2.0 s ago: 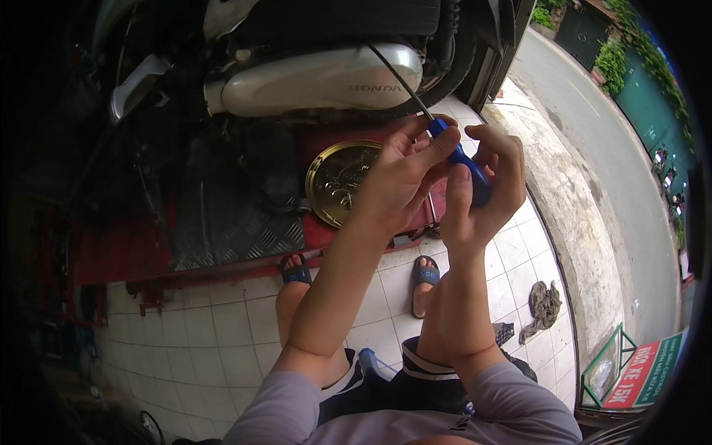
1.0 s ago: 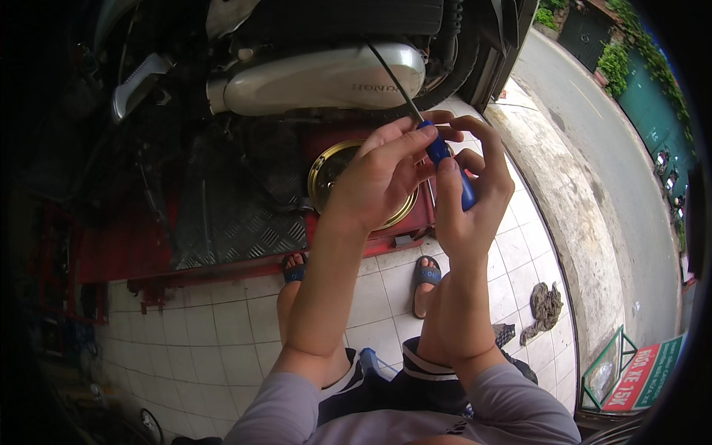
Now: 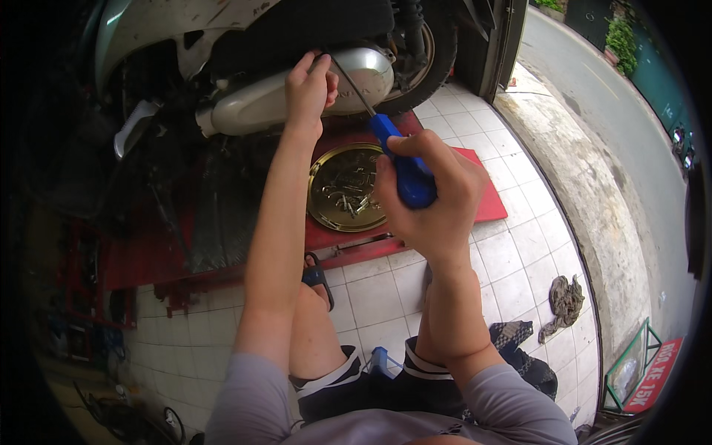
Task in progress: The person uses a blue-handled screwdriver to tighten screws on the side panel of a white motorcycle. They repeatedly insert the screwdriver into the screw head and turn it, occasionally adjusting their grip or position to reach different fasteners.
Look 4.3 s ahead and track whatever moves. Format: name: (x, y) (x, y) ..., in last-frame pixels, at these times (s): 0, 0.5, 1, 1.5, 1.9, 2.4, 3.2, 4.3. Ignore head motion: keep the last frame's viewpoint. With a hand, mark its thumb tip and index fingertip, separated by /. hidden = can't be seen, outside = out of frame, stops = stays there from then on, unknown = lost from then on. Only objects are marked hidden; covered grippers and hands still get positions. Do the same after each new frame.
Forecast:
blue-handled screwdriver: (383, 127) (423, 168) (408, 166) (411, 164) (409, 164) (415, 166) (416, 167) (404, 113)
small metal screw: (327, 53) (361, 167) hidden hidden hidden hidden hidden hidden
left hand: (328, 57)/(329, 50) (360, 170)/(357, 166) (351, 195)/(346, 194) (316, 179)/(314, 174) (350, 192)/(354, 185) (329, 177)/(327, 175) (313, 172)/(320, 158) (341, 174)/(336, 165)
right hand: (384, 162)/(398, 151) (440, 157)/(448, 161) (415, 146)/(424, 149) (411, 134)/(425, 142) (415, 134)/(429, 147) (415, 136)/(432, 147) (414, 141)/(429, 141) (430, 133)/(435, 121)

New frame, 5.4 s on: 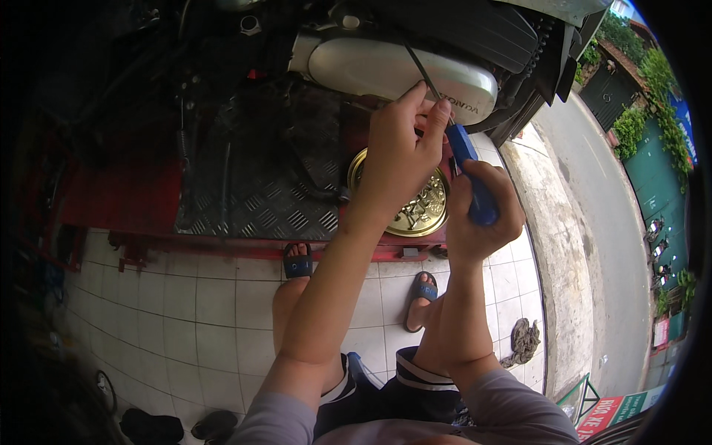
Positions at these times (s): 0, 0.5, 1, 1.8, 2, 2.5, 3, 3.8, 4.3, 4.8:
blue-handled screwdriver: (457, 136) (450, 133) (443, 96) (440, 100) (443, 97) (428, 101) (436, 103) (447, 108) (439, 125) (440, 105)
left hand: (450, 102)/(447, 105) (441, 102)/(442, 107) (425, 95)/(459, 125) (435, 93)/(469, 109) (433, 94)/(473, 107) (423, 95)/(452, 103) (429, 96)/(462, 112) (436, 98)/(470, 100) (416, 88)/(443, 108) (422, 92)/(461, 85)
right hand: (456, 174)/(470, 162) (445, 171)/(465, 159) (445, 154)/(439, 125) (475, 173)/(505, 163) (437, 178)/(511, 153) (419, 190)/(462, 150) (445, 182)/(475, 165) (435, 170)/(494, 134) (413, 206)/(438, 192) (422, 193)/(496, 154)

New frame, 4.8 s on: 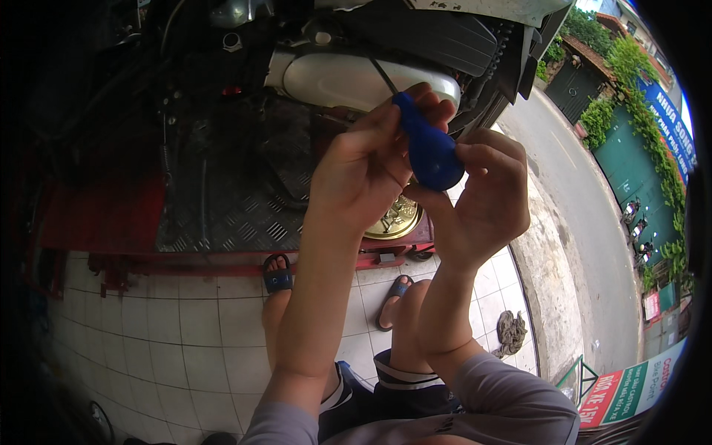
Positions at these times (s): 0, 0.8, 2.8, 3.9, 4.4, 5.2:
blue-handled screwdriver: (406, 109) (411, 115) (419, 101) (408, 104) (418, 109) (412, 113)
right hand: (395, 186)/(458, 147) (405, 188)/(430, 144) (434, 171)/(466, 140) (409, 183)/(464, 127) (429, 194)/(453, 135) (404, 188)/(460, 131)

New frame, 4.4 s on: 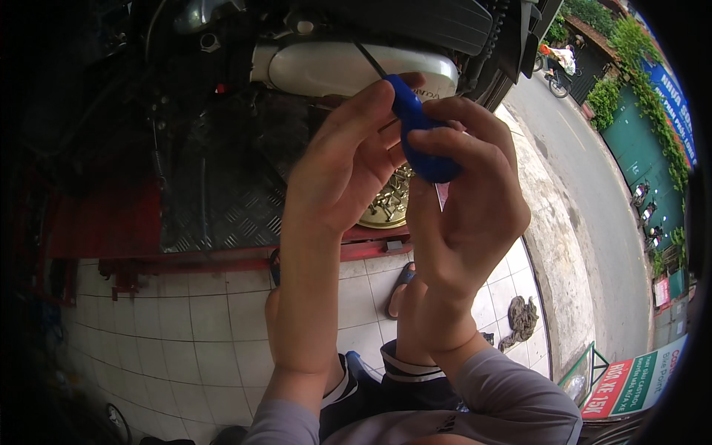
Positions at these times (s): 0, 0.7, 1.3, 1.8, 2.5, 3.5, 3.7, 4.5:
blue-handled screwdriver: (400, 92) (394, 96) (392, 92) (396, 96) (408, 110) (516, 154) (492, 168) (545, 124)
left hand: (376, 91)/(412, 84) (375, 91)/(410, 82) (372, 88)/(409, 75) (379, 98)/(410, 81) (361, 83)/(372, 73) (335, 54)/(338, 57) (347, 140)/(347, 141) (332, 174)/(328, 170)
right hand: (417, 185)/(439, 118) (388, 180)/(448, 113) (410, 183)/(457, 130) (421, 181)/(463, 119) (394, 145)/(421, 115) (520, 196)/(521, 174) (501, 184)/(508, 166) (541, 151)/(547, 128)

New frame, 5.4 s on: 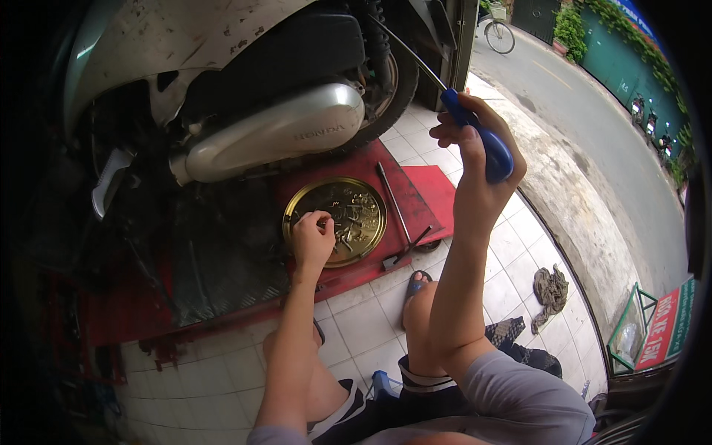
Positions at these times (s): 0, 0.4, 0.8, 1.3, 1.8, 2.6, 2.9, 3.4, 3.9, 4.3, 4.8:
blue-handled screwdriver: (454, 102) (427, 89) (403, 91) (406, 86) (428, 85) (433, 64) (435, 37) (450, 21) (462, 22) (458, 24) (461, 30)
left hand: (331, 220)/(328, 218) (333, 216)/(331, 213) (330, 216)/(328, 213) (340, 192)/(346, 187) (409, 77)/(420, 75) (415, 58)/(429, 71) (410, 23)/(429, 40) (414, 5)/(430, 18) (433, 8)/(447, 15) (432, 2)/(452, 17) (446, 12)/(466, 27)
right hand: (462, 125)/(458, 98) (430, 118)/(433, 85) (403, 123)/(410, 88) (407, 115)/(411, 83) (431, 108)/(432, 75) (446, 76)/(443, 56) (439, 37)/(432, 23) (462, 33)/(497, 24) (493, 49)/(508, 21) (487, 53)/(494, 18) (483, 56)/(483, 28)

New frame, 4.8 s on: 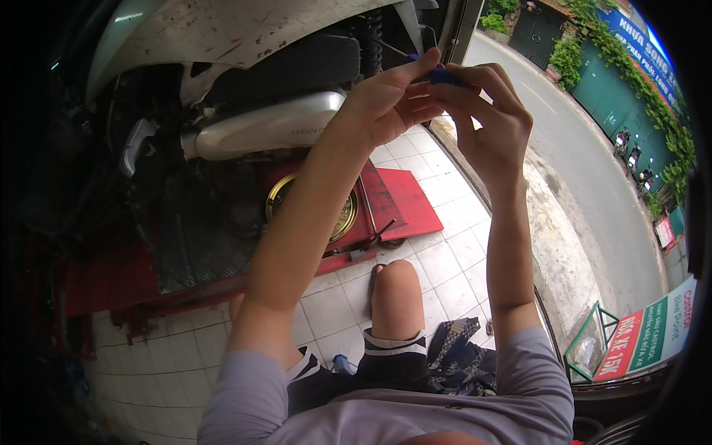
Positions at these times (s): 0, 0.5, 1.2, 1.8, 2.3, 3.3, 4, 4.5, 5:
left hand: (425, 56)/(439, 67) (411, 48)/(428, 59) (413, 48)/(427, 58) (419, 49)/(440, 59) (415, 41)/(444, 55) (417, 49)/(430, 57) (422, 49)/(437, 59) (417, 50)/(433, 57) (414, 52)/(434, 57)
right hand: (441, 94)/(442, 77) (440, 92)/(439, 69) (444, 86)/(460, 71) (453, 91)/(452, 72) (429, 88)/(463, 78) (450, 95)/(452, 70) (447, 90)/(455, 70) (446, 96)/(464, 65) (441, 96)/(453, 67)

